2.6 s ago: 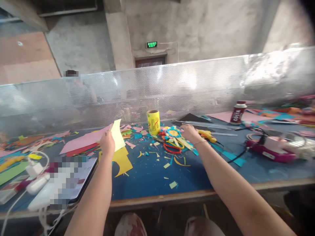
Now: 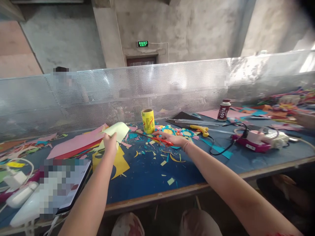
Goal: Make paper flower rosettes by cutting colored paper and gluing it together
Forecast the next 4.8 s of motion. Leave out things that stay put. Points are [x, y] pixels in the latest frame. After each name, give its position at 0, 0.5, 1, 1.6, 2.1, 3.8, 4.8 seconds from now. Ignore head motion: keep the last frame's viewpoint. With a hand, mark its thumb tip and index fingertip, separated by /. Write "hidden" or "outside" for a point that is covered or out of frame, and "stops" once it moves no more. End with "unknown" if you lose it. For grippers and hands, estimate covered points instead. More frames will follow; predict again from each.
pale green paper sheet: [116, 133] [125, 130] [116, 123] [118, 120] [121, 119] [122, 118] [123, 117]
red-handled scissors: [160, 140] [153, 142] [153, 143] [148, 143] stops
left hand: [117, 132]/[114, 128] [125, 138]/[124, 135] [124, 136]/[119, 129] [127, 133]/[121, 126] [130, 133]/[124, 126] [126, 130]/[123, 128] [127, 130]/[127, 128]
right hand: [159, 144]/[152, 135] [147, 144]/[146, 138] [146, 143]/[144, 136] [143, 148]/[141, 139] [143, 149]/[142, 139] [142, 147]/[142, 143] [143, 145]/[147, 145]

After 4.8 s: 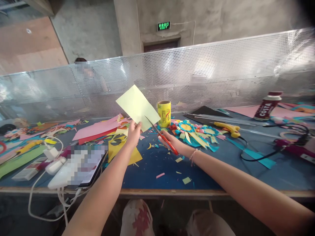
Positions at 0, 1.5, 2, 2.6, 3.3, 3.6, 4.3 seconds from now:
pale green paper sheet: [138, 108] [143, 109] [143, 109] [146, 110] stops
left hand: [142, 121]/[141, 119] [147, 123]/[146, 120] [147, 124]/[146, 120] [149, 124]/[149, 121] [149, 125]/[148, 121] [148, 125]/[148, 120] [147, 123]/[147, 127]

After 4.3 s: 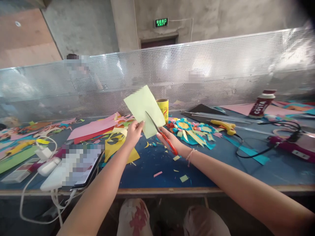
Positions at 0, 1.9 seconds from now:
pale green paper sheet: [145, 110] [151, 120]
left hand: [145, 121]/[144, 125] [150, 125]/[150, 128]
right hand: [156, 134]/[158, 136] [152, 144]/[156, 135]

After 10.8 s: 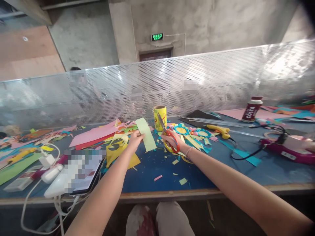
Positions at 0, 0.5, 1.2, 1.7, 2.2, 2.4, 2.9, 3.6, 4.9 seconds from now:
pale green paper sheet: [146, 134] [144, 132] [145, 133] [148, 134] [148, 135] [149, 134] [149, 134] [151, 136] [154, 133]
left hand: [147, 135]/[146, 132] [145, 131]/[146, 131] [143, 130]/[143, 134] [145, 131]/[143, 137] [146, 132]/[144, 137] [146, 131]/[143, 137] [147, 132]/[143, 138] [149, 133]/[146, 139] [149, 134]/[144, 139]
right hand: [159, 136]/[163, 136] [160, 135]/[164, 135] [163, 139]/[167, 134] [160, 142]/[165, 138] [160, 140]/[165, 138] [159, 140]/[165, 139] [160, 140]/[166, 140] [160, 142]/[166, 142] [161, 137]/[165, 136]

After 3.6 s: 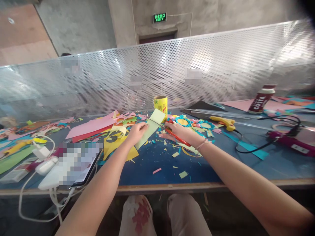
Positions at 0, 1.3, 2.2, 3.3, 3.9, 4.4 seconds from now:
pale green paper sheet: [150, 128] [153, 125] [147, 125] [149, 123] [150, 123] [150, 120]
red-handled scissors: [168, 130] [171, 128] [173, 123] [169, 130] stops
left hand: [148, 125]/[144, 131] [148, 125]/[143, 131] [144, 124]/[145, 126] [148, 124]/[146, 129] [148, 125]/[147, 129] [147, 127]/[149, 123]
right hand: [160, 134]/[167, 134] [161, 129]/[165, 128] [167, 124]/[171, 124] [161, 133]/[166, 131] stops

